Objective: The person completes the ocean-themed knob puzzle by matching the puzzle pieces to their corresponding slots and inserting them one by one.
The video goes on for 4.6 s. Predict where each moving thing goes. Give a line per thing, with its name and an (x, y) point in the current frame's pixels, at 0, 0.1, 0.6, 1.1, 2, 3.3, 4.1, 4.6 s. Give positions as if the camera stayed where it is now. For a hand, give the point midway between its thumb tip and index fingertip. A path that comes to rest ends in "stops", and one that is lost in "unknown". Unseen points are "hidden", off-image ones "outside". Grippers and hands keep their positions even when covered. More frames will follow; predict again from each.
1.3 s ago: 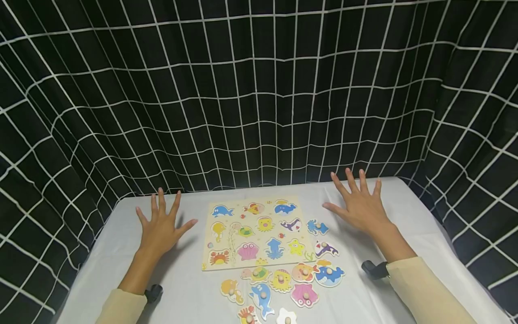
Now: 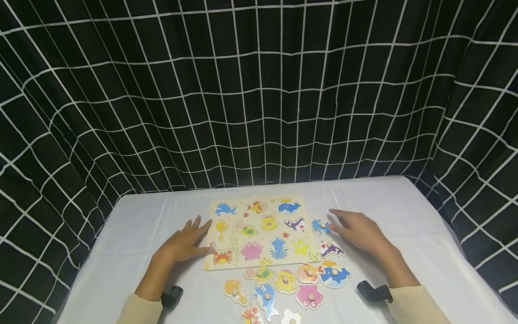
blue squid puzzle piece: (321, 226) (321, 226) (319, 226) (320, 226) (327, 227) (319, 224) (300, 232) (288, 236)
right hand: (334, 212) (331, 214) (327, 216) (328, 218) (334, 218) (325, 216) (308, 224) (296, 227)

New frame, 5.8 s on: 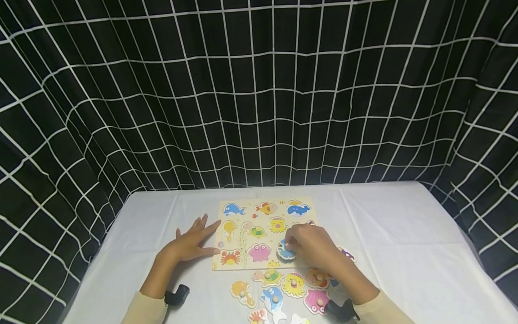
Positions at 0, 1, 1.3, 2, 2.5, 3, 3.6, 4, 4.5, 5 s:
right hand: (295, 237) (293, 239) (293, 239) (294, 240) (295, 239) (305, 236) (324, 235) (331, 236) (340, 241) (340, 242)

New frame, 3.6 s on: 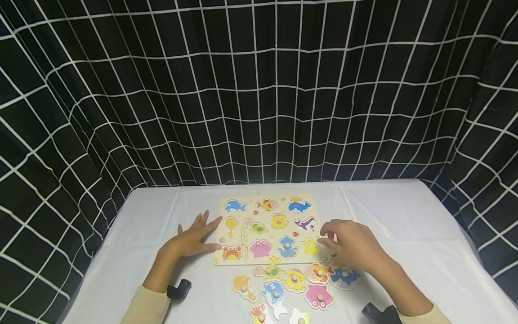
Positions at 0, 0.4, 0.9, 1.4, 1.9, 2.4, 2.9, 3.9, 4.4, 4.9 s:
purple shark puzzle piece: (344, 250) (344, 250) (339, 250) (339, 251) (340, 251) (343, 245) (343, 245) (332, 238) (321, 238) (311, 229)
right hand: (325, 232) (332, 233) (340, 238) (341, 239) (342, 238) (348, 238) (346, 238) (339, 232) (328, 232) (320, 225)

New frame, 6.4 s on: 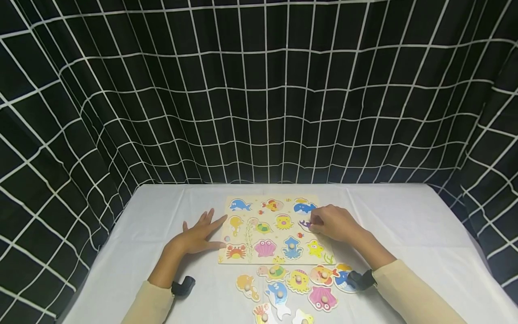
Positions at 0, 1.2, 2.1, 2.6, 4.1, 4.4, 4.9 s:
right hand: (317, 221) (317, 219) (316, 220) (317, 222) (351, 262) (352, 266) (352, 267)

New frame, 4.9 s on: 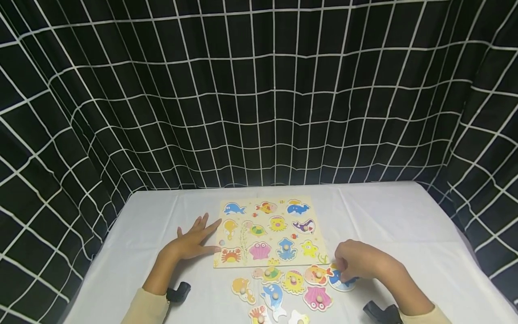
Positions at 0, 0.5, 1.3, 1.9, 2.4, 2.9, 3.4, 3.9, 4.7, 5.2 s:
blue whale puzzle piece: (342, 277) (348, 265) (348, 260) (346, 259) (342, 255) (328, 238) (311, 221) (303, 215) (297, 209) (296, 208)
right hand: (345, 265) (350, 254) (351, 252) (350, 250) (346, 246) (334, 228) (319, 215) (311, 207) (305, 201) (304, 202)

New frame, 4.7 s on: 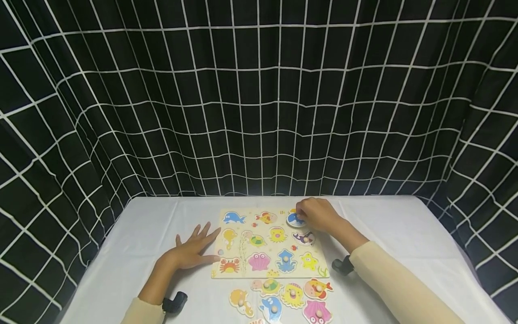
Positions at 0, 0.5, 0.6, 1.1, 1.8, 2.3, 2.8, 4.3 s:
right hand: (305, 211) (304, 212) (304, 212) (304, 212) (305, 211) (314, 215) (314, 233) (326, 276)

